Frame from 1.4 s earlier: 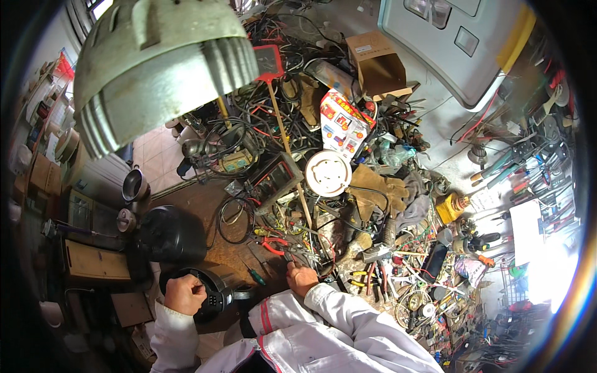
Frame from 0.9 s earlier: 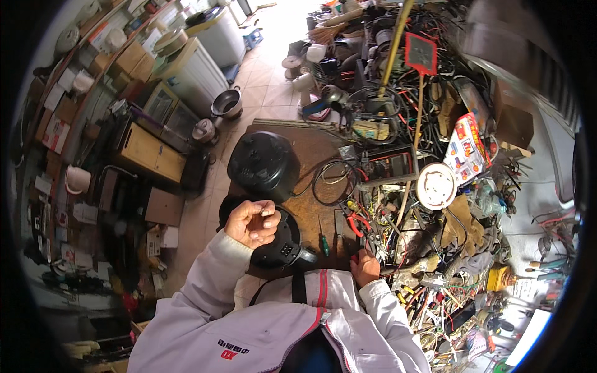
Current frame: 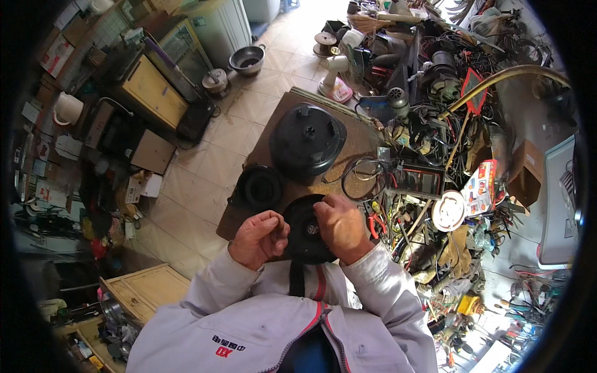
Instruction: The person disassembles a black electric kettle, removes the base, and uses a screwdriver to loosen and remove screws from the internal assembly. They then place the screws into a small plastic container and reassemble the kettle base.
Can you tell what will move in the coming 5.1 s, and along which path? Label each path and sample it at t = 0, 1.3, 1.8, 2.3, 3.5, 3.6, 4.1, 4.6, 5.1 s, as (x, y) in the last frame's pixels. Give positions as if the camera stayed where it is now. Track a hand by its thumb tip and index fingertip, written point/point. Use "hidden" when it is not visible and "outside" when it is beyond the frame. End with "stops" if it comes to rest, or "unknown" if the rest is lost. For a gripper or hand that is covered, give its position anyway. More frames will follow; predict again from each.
small metal screws: hidden hidden (307, 227) hidden hidden hidden hidden hidden (295, 234)
left hand: (271, 217)/(277, 224) (281, 206)/(294, 214) (286, 207)/(306, 215) (287, 211)/(304, 214) (294, 226)/(311, 229) (295, 225)/(312, 229) (294, 226)/(311, 230) (295, 228)/(311, 233) (287, 224)/(302, 227)
right hand: (318, 212)/(318, 208) (318, 226)/(321, 217) (306, 236)/(310, 224) (314, 261)/(315, 253) (355, 257)/(359, 248) (347, 262)/(352, 254) (340, 260)/(346, 257) (322, 255)/(328, 254) (296, 239)/(302, 236)

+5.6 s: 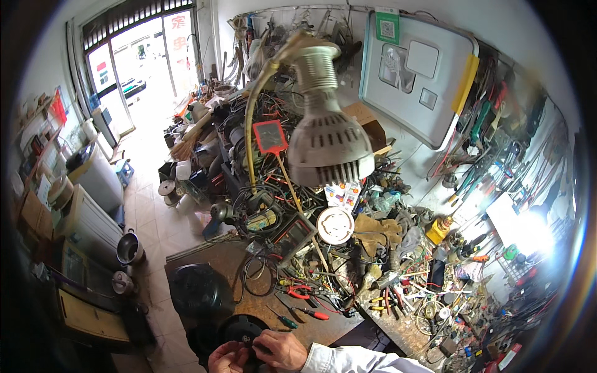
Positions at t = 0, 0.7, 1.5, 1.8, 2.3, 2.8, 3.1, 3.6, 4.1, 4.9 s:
left hand: (241, 358)/(244, 347) outside outside/(125, 367) (113, 353)/(113, 343) (103, 320)/(111, 319) (96, 312)/(98, 309) (84, 304)/(85, 301) (69, 305)/(70, 302) (74, 284)/(75, 283) (69, 274)/(70, 272)
right hand: (256, 349)/(254, 339) outside (125, 370)/(121, 364) (106, 340)/(106, 335) (117, 337)/(120, 334) (108, 318)/(108, 314) (95, 303)/(95, 300) (81, 267)/(81, 265) (67, 225)/(60, 213) (73, 232)/(69, 220)

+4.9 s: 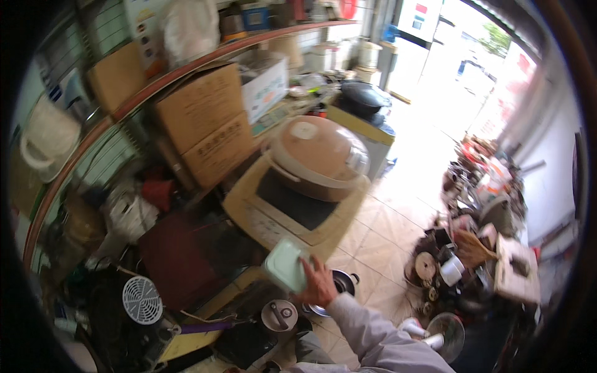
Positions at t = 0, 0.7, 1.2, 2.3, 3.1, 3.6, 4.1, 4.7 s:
clear plastic container: (288, 269) outside hidden hidden hidden hidden hidden hidden
mint green container lid: (289, 264) outside hidden hidden hidden hidden hidden hidden
left hand: (231, 370)/(236, 369) outside unknown
right hand: (293, 297)/(300, 257) outside unknown

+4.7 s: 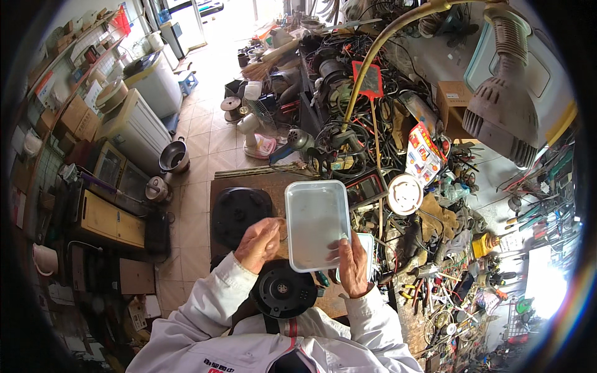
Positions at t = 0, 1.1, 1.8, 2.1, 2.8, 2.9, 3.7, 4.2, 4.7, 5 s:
clear plastic container: (317, 226) (304, 210) (291, 198) (292, 197) (316, 236) stops
left hand: (273, 221)/(284, 227) (277, 232)/(287, 210) (239, 233)/(223, 211) (238, 232)/(223, 211) (238, 224)/(225, 206) (238, 223)/(225, 204) (282, 315)/(278, 274) (283, 304)/(288, 263) stops
right hand: (344, 238)/(337, 231) (334, 220)/(330, 220) (311, 200)/(315, 202) (315, 204)/(321, 205) (346, 243)/(348, 241) (347, 247)/(352, 244) (308, 325)/(312, 320) (312, 312)/(322, 294) (308, 296)/(309, 281) (308, 296)/(309, 282)

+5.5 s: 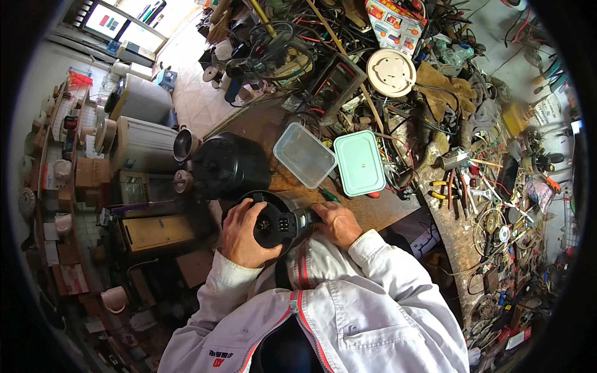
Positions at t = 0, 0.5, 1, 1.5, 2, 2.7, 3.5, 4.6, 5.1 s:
black electric kettle with handle: (275, 221) (275, 221) (270, 223) (285, 218) (309, 220) (313, 223) (296, 226) (252, 213) (250, 214)
left hand: (274, 243)/(262, 202) (279, 257)/(258, 195) (243, 232)/(246, 207) (251, 200)/(273, 192) (294, 186)/(310, 185) (300, 187)/(316, 186) (251, 225)/(263, 207) (204, 211)/(216, 204) (202, 213)/(215, 204)
right hand: (319, 225)/(315, 208) (317, 224)/(313, 201) (303, 230)/(300, 196) (275, 195)/(277, 178) (267, 202)/(267, 194) (275, 200)/(273, 193) (336, 229)/(336, 214) (289, 225)/(296, 212) (284, 225)/(290, 211)

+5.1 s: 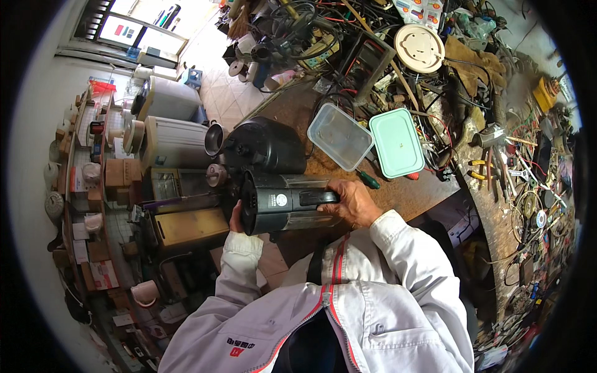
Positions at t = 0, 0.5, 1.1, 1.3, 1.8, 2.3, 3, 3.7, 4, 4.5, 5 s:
black electric kettle with handle: (285, 201) (285, 212) (302, 222) (312, 222) (314, 223) (309, 221) (312, 221) (316, 218) (311, 218) (323, 209) (333, 219)
dark-handled metal scraper: hidden hidden hidden hidden hidden hidden hidden (378, 175) (383, 181) (448, 177) hidden
left hand: (234, 202)/(249, 193) (235, 211)/(250, 201) (261, 217)/(277, 206) (272, 217)/(286, 203) (279, 220)/(274, 203) (337, 252)/(321, 257) (319, 246)/(311, 240) (289, 212)/(276, 190) (288, 209)/(275, 188) (289, 202)/(277, 185) (281, 207)/(265, 190)
right hand: (320, 210)/(327, 196) (325, 225)/(331, 213) (364, 228)/(363, 218) (371, 227)/(368, 216) (363, 227)/(363, 217) (357, 226)/(357, 220) (372, 226)/(374, 206) (382, 186)/(383, 178) (385, 186)/(388, 184) (449, 195)/(453, 193) (459, 193)/(464, 187)

